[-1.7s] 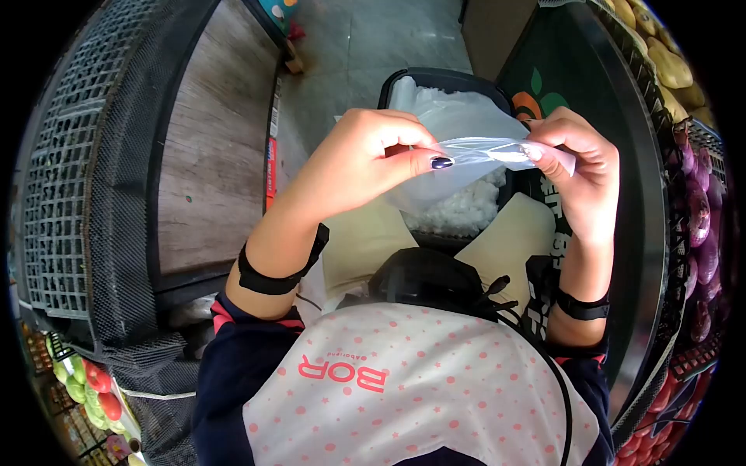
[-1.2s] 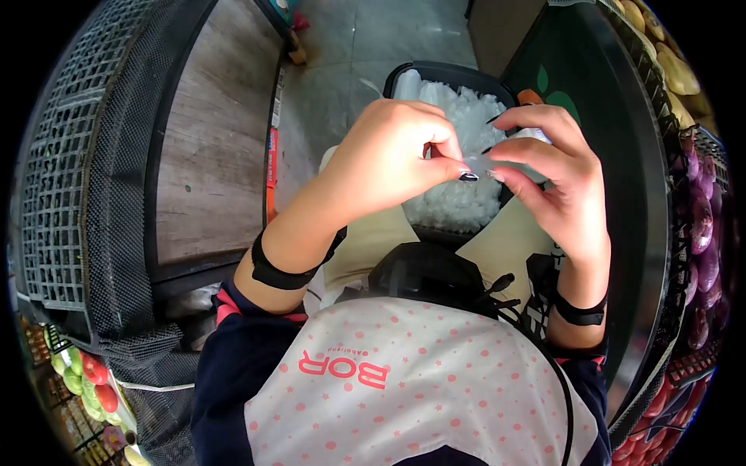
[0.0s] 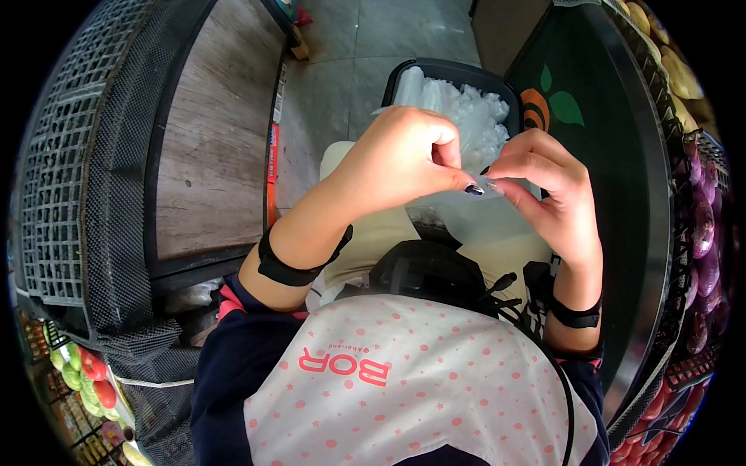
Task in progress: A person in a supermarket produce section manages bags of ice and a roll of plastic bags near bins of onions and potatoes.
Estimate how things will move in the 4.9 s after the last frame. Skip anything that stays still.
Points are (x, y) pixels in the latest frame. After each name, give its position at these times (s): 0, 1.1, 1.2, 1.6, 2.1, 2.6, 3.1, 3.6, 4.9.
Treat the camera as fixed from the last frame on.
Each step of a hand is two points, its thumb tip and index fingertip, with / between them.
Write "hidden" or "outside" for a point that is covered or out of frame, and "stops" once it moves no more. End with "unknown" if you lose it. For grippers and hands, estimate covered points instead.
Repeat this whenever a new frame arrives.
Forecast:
clear plastic bag: (480, 210) (396, 152) (405, 159) (449, 218) (456, 204) (429, 199) (412, 212) (440, 193) (420, 117)
left hand: (467, 185)/(439, 170) (474, 223)/(480, 217) (457, 252)/(461, 252) (410, 235)/(414, 216) (356, 215)/(357, 209) (355, 182)/(352, 178) (321, 200)/(323, 190) (349, 200)/(349, 196) (326, 118)/(322, 114)
right hand: (500, 186)/(500, 173) (513, 234)/(532, 229) (514, 249)/(542, 239) (530, 291)/(558, 273) (524, 233)/(552, 220) (509, 265)/(508, 245) (492, 270)/(483, 266) (517, 231)/(509, 213) (525, 129)/(523, 115)

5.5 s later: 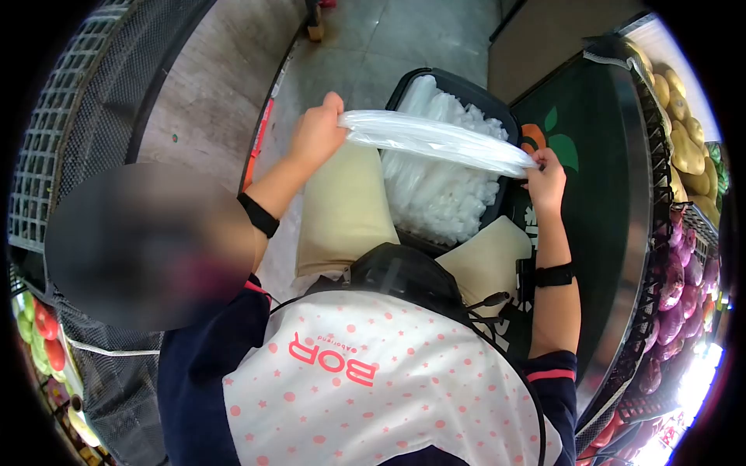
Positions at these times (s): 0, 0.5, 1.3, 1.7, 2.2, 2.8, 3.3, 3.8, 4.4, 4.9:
clear plastic bag: (437, 140) (426, 161) (511, 155) (460, 176) (466, 152) (494, 149) (503, 137) (509, 133) hidden hidden
bunch of inflated plastic bags: (414, 172) (414, 172) (414, 172) (414, 172) (459, 120) (485, 100) (495, 110) (497, 109) (501, 107) (502, 104)
left hand: (339, 118)/(337, 112) (375, 127)/(388, 76) (467, 212)/(457, 214) (437, 152)/(412, 128) (441, 156)/(431, 144) (467, 151)/(467, 137) (475, 164)/(478, 150) (478, 170)/(482, 159) (474, 155)/(474, 148) (475, 153)/(477, 143)
right hand: (532, 166)/(531, 158) (509, 176)/(495, 160) (501, 143)/(495, 140) (474, 149)/(472, 152) (452, 153)/(469, 160) (481, 140)/(481, 137) (486, 140)/(483, 133) (497, 130)/(514, 121) (513, 121)/(523, 132) (536, 109)/(536, 107)

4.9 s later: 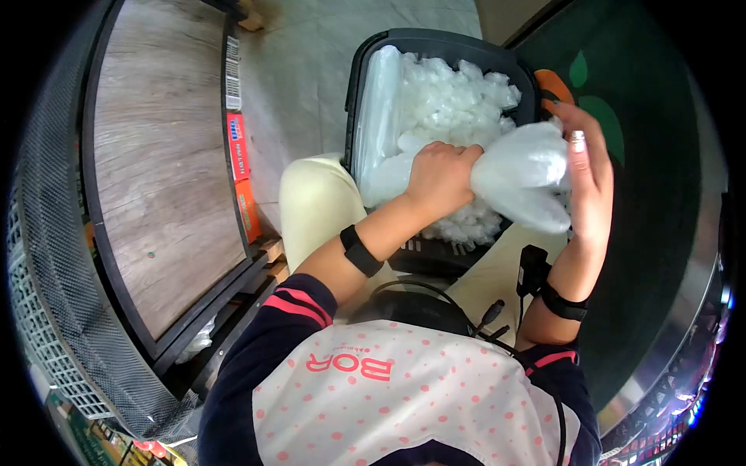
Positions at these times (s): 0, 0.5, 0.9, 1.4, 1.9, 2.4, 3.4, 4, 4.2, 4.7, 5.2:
bunch of inflated plastic bags: (490, 175) (498, 184) (499, 162) (493, 157) (490, 156) (490, 177) (547, 180) (540, 172) (527, 174) (501, 187) (428, 256)
inflated clear plastic bag: (378, 116) (378, 116) (378, 116) (378, 116) (378, 116) (378, 116) (377, 108) (448, 131) (474, 179) hidden hidden
left hand: (472, 175)/(472, 159) (490, 194)/(489, 172) (489, 186)/(488, 167) (483, 183)/(481, 166) (475, 181)/(477, 160) (470, 187)/(471, 165) (410, 119)/(374, 83) (438, 163)/(434, 128) (483, 248)/(484, 170) (489, 307)/(514, 274) (480, 302)/(505, 288)
right hand: (565, 132)/(563, 111) (557, 162)/(560, 154) (540, 170)/(562, 136) (559, 157)/(574, 146) (530, 170)/(535, 164) (526, 152)/(539, 140) (537, 185)/(532, 175) (540, 184)/(552, 169) (523, 211)/(535, 191) (484, 250)/(500, 213) (562, 415)/(620, 341)

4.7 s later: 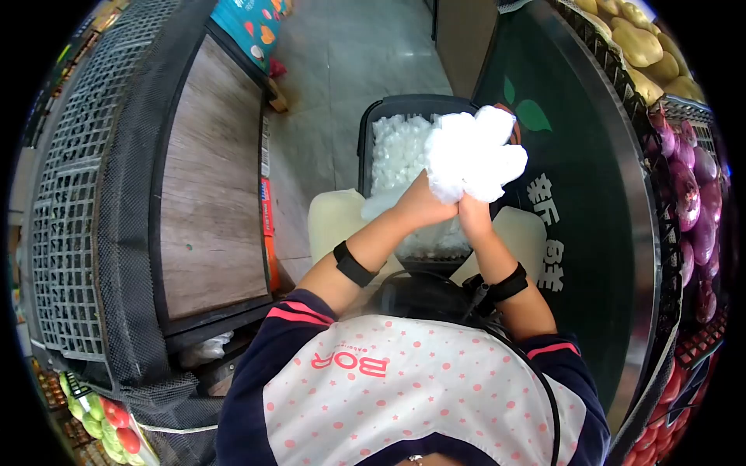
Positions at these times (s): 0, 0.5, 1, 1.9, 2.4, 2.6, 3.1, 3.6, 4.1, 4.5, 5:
bunch of inflated plastic bags: (464, 165) (431, 208) (457, 214) (457, 222) (460, 224) (459, 223) (461, 206) (348, 205) (333, 116) (375, 107) (404, 132)
left hand: (463, 200)/(470, 173) (454, 196)/(465, 176) (447, 219)/(465, 204) (457, 232)/(462, 214) (456, 232)/(462, 214) (457, 233)/(463, 215) (454, 210)/(461, 204) (379, 209)/(387, 201) (364, 102)/(363, 101) (394, 93)/(392, 90) (430, 132)/(432, 127)
right hand: (452, 179)/(457, 160) (541, 208)/(544, 150) unknown

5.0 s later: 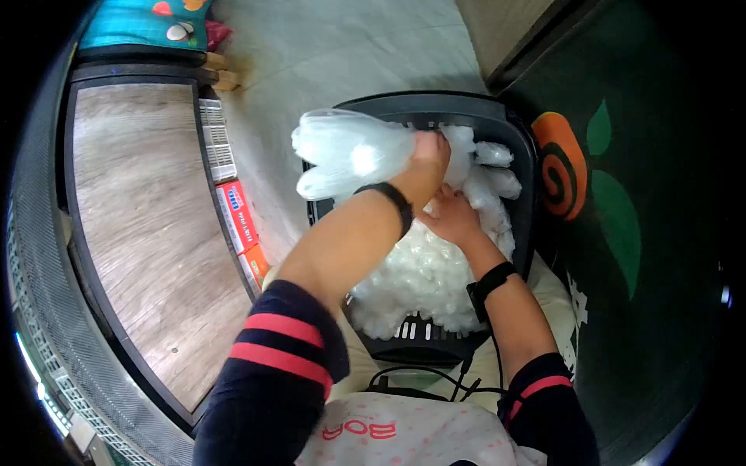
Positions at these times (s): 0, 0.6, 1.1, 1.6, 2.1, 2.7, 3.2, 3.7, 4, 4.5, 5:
bunch of inflated plastic bags: (385, 154) (391, 162) (403, 171) (400, 145) hidden hidden hidden hidden hidden hidden hidden
left hand: (430, 155)/(434, 142) (437, 161)/(441, 150) (454, 146)/(459, 134) (464, 180)/(478, 161) (438, 176)/(451, 153) (430, 214)/(426, 183) (426, 245)/(426, 214) (354, 308)/(363, 292) outside outside outside
right hand: (416, 214)/(421, 190) (417, 225)/(420, 205) (421, 222)/(427, 197) (442, 196)/(455, 173) (449, 192)/(454, 171) (444, 218)/(443, 193) (442, 263)/(443, 228) (423, 291)/(422, 253) (409, 322)/(412, 288) (410, 342)/(416, 312) (420, 353)/(428, 326)

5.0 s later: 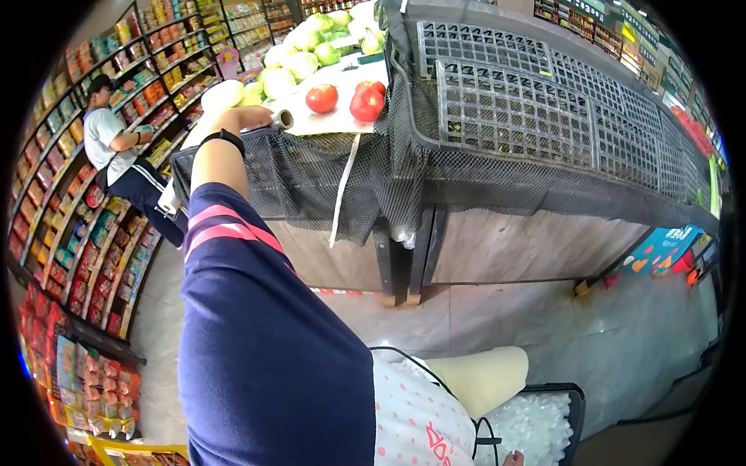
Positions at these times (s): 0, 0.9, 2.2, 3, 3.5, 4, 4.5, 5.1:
roll of plastic bags: (273, 120) outside outside outside outside outside outside outside
left hand: (259, 130)/(271, 122) outside outside (570, 465)/outside (684, 332)/(681, 336) (609, 215)/(609, 209) outside outside/(578, 459)
right hand: (511, 452)/(515, 451) outside/(580, 458) outside outside outside outside outside outside

